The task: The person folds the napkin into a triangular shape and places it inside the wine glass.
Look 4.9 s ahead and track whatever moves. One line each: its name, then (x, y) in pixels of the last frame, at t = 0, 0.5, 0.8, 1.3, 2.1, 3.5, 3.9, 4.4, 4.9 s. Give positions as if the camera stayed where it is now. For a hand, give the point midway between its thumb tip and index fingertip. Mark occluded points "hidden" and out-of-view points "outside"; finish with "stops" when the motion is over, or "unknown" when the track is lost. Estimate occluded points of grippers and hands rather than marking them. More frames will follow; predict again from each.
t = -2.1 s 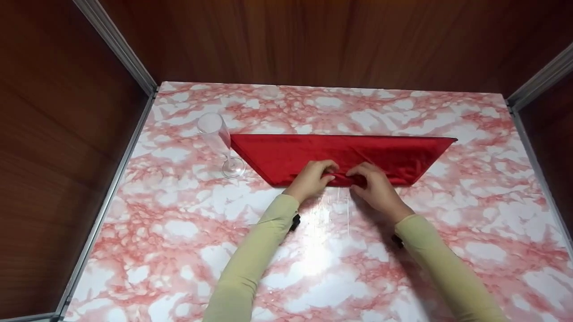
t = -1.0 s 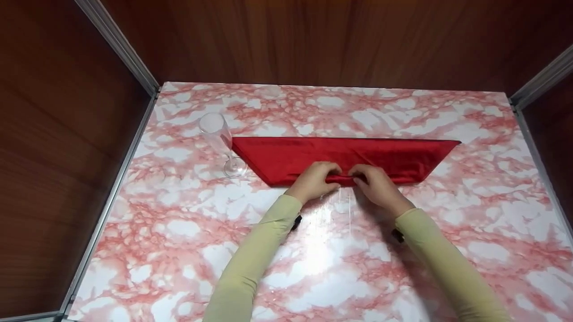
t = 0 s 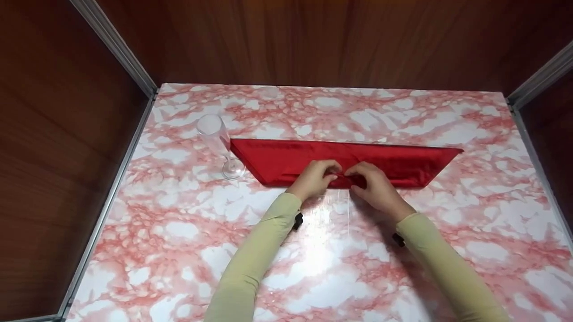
red satin napkin: (346, 162) (345, 163) (345, 163) (347, 172) (348, 173) stops
left hand: (344, 171) (345, 173) (345, 180) (346, 186) (346, 179) (349, 187) (352, 181) (351, 176) (350, 175)
right hand: (353, 178) (352, 179) (352, 179) (355, 185) (358, 186) (363, 186) stops

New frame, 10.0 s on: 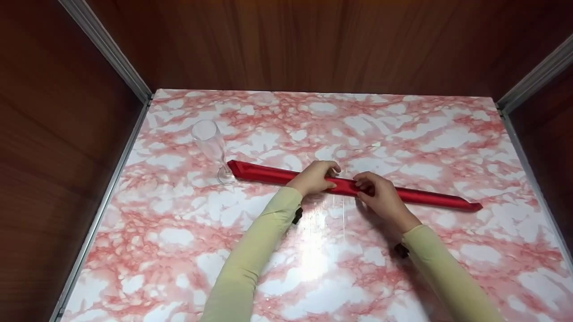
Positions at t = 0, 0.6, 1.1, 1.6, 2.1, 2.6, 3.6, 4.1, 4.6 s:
red satin napkin: (346, 187) (349, 189) (348, 190) (348, 190) (350, 190) (352, 181) (361, 152) (361, 144) (353, 155)
left hand: (344, 176) (346, 177) (346, 179) (348, 180) (351, 181) (354, 172) (356, 143) (357, 134) (359, 140)
right hand: (359, 183) (362, 180) (360, 179) (354, 182) (355, 183) (359, 173) (378, 144) (383, 132) (383, 132)

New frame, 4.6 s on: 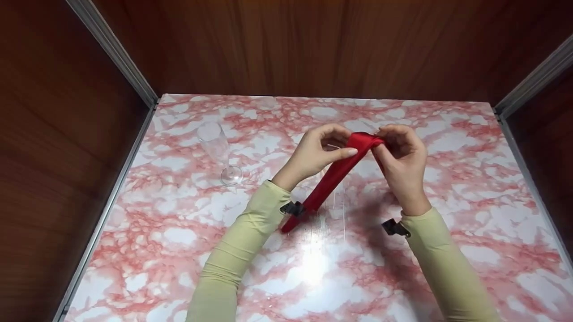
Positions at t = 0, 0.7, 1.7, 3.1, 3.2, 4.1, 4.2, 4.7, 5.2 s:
red satin napkin: (353, 156) (342, 170) (341, 170) (345, 168) (345, 168) (346, 171) (345, 171) (346, 178) (346, 179)
right hand: (381, 133) (378, 126) (375, 130) (372, 125) (372, 124) (369, 131) stops

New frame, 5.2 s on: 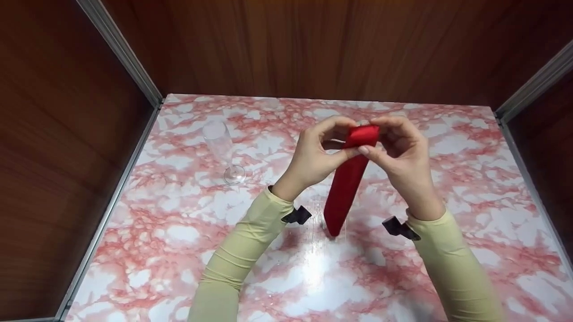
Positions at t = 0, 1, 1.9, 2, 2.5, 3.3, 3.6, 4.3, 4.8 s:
left hand: (365, 136) (359, 132) (359, 140) (360, 140) (364, 143) (356, 153) (354, 155) (350, 159) (349, 157)
right hand: (369, 133) (342, 185) (356, 169) (360, 161) (370, 143) (370, 153) (367, 156) (362, 159) (359, 156)

